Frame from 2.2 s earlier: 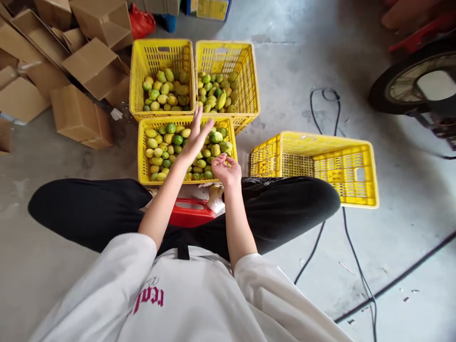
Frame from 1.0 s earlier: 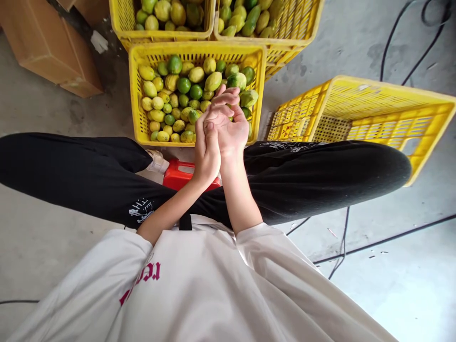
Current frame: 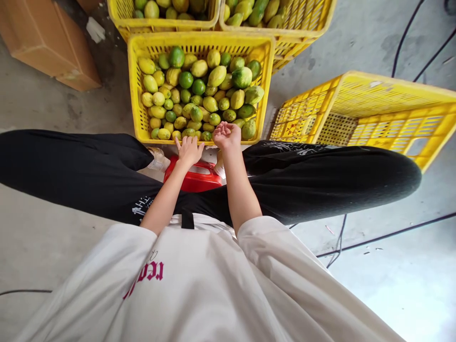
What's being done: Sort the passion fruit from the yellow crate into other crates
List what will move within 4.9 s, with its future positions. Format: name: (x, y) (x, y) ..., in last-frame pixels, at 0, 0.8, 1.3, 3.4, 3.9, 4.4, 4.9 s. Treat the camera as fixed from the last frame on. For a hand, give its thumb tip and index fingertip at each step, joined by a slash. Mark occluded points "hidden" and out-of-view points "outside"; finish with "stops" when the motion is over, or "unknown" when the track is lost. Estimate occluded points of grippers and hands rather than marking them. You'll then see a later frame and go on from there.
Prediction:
round yellow-green fruit: hidden hidden hidden hidden hidden (162, 106) (167, 151)
oval green fruit: hidden hidden hidden hidden hidden (210, 91) (218, 146)
left hand: (201, 143)/(198, 138) (199, 133)/(193, 128) (189, 133)/(183, 120) (193, 135)/(190, 139) (191, 133)/(187, 130) (174, 101)/(166, 102) (158, 129)/(175, 136)
right hand: (223, 125)/(227, 123) (219, 126)/(223, 124) (218, 127)/(222, 124) (169, 119)/(175, 113) (186, 109)/(190, 106) (220, 73)/(207, 83) (222, 137)/(219, 130)

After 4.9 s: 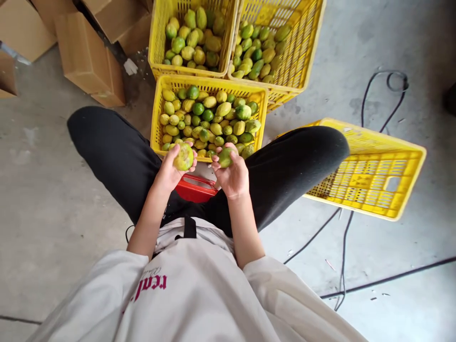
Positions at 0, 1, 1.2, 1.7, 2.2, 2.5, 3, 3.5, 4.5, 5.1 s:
round yellow-green fruit: (183, 157) (194, 151) (186, 155) (196, 150) (195, 151) (190, 156) (192, 155) (193, 151) (187, 151) (182, 151)
oval green fruit: (226, 157) (232, 158) (235, 160) (238, 159) (234, 154) (235, 161) (239, 160) (233, 153) (239, 159) (237, 159)
left hand: (181, 137)/(191, 145) (185, 135)/(197, 141) (183, 134)/(193, 139) (187, 140)/(193, 134) (185, 140)/(195, 134) (196, 150)/(195, 143) (180, 133)/(192, 135) (177, 136)/(191, 134) (182, 133)/(192, 135) (180, 138)/(186, 132)
right hand: (230, 149)/(228, 145) (234, 153)/(232, 148) (234, 153)/(238, 151) (243, 151)/(244, 148) (245, 151)/(243, 143) (238, 154)/(241, 152) (243, 150)/(241, 150) (246, 147)/(240, 140) (251, 142)/(234, 149) (243, 150)/(241, 148)

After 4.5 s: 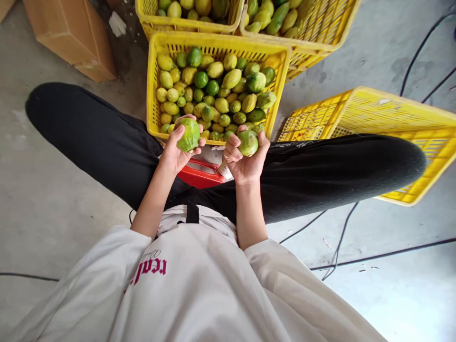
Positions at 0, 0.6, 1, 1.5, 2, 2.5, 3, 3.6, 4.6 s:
oval green fruit: (247, 143) (245, 142) (245, 140) (246, 145) (242, 141) (237, 138) (248, 142) stops
left hand: (180, 111)/(193, 114) (178, 118)/(185, 110) (169, 115)/(189, 110) (178, 113)/(190, 115) (174, 114)/(190, 112) (170, 116)/(190, 111) (179, 115)/(188, 109) (182, 116)/(191, 111) (178, 119)/(190, 117)
right hand: (264, 121)/(243, 130) (254, 131)/(251, 128) (272, 122)/(253, 127) (253, 126)/(248, 132) (259, 127)/(252, 122) (257, 127)/(251, 122) (254, 130)/(252, 129) (260, 127)/(252, 130) (265, 131)/(253, 129)

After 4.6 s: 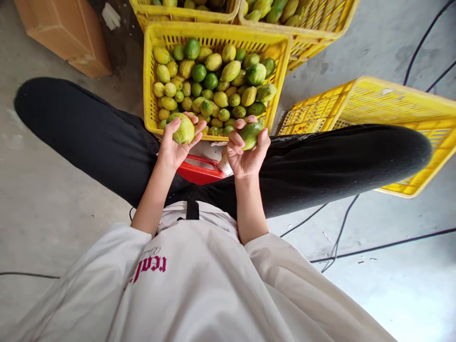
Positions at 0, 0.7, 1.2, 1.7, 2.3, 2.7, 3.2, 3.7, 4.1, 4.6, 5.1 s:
round yellow-green fruit: (181, 129) (185, 129) (192, 124) (192, 131) (198, 128) (195, 128) (187, 130) (192, 125) (186, 128) (190, 124) (181, 127)
oval green fruit: (249, 135) (248, 136) (237, 130) (231, 137) (223, 133) (226, 131) (233, 135) (239, 128) (238, 142) (242, 131) (236, 134)
left hand: (175, 114)/(187, 111) (183, 115)/(191, 114) (177, 114)/(194, 106) (189, 117)/(198, 114) (202, 127)/(198, 111) (186, 118)/(195, 107) (188, 120)/(189, 123) (180, 112)/(190, 110) (180, 111)/(186, 118) (173, 110)/(190, 106) (170, 110)/(183, 110)
right hand: (265, 123)/(253, 122) (259, 125)/(248, 124) (256, 126)/(247, 110) (239, 130)/(235, 123) (227, 127)/(235, 123) (228, 127)/(235, 119) (232, 128)/(235, 119) (251, 125)/(247, 119) (238, 125)/(236, 130) (247, 124)/(243, 121) (249, 122)/(241, 120)

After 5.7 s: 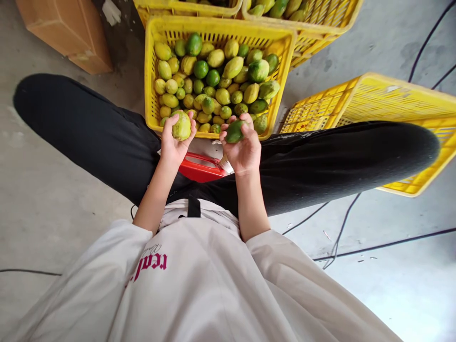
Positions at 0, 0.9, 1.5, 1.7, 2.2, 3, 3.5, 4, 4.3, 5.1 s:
round yellow-green fruit: (181, 125) (182, 126) (184, 125) (188, 125) (188, 126) (191, 124) (191, 124) (193, 118) (195, 124) (200, 128)
oval green fruit: (235, 131) (237, 125) (236, 127) (235, 122) (233, 131) (237, 123) (238, 127) (230, 123) (232, 121) (225, 123)
left hand: (172, 112)/(179, 112) (170, 108)/(181, 110) (177, 109)/(187, 110) (176, 111)/(191, 109) (180, 109)/(190, 109) (180, 110)/(194, 109) (185, 110)/(195, 112) (180, 109)/(193, 103) (194, 117)/(194, 105) (202, 121)/(203, 112)
right hand: (243, 119)/(240, 117) (244, 120)/(244, 112) (243, 123)/(243, 114) (243, 120)/(241, 114) (238, 121)/(235, 117) (250, 120)/(244, 111) (238, 121)/(233, 114) (242, 124)/(238, 112) (238, 123)/(235, 113) (230, 126)/(230, 110)

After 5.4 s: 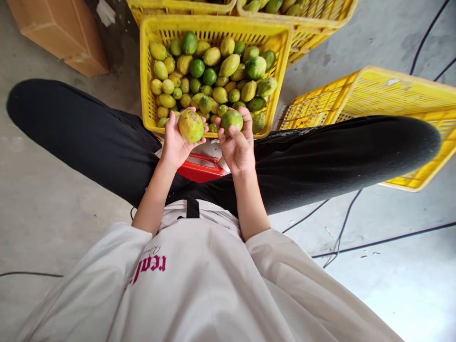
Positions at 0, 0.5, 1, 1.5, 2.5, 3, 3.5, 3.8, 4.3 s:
round yellow-green fruit: (191, 125) (193, 127) (192, 118) (179, 130) hidden hidden hidden hidden hidden
left hand: (177, 107)/(193, 107) (192, 115)/(196, 106) (183, 110)/(188, 110) (169, 117)/(179, 115) (193, 94)/(179, 83) (196, 156)/(189, 126) (193, 146)/(192, 127) (197, 142)/(192, 127) (196, 144)/(190, 130)
right hand: (231, 121)/(238, 111) (223, 124)/(234, 117) (235, 117)/(235, 111) (233, 116)/(225, 108) (245, 84)/(237, 81) (205, 142)/(209, 124) (213, 138)/(214, 118) stops

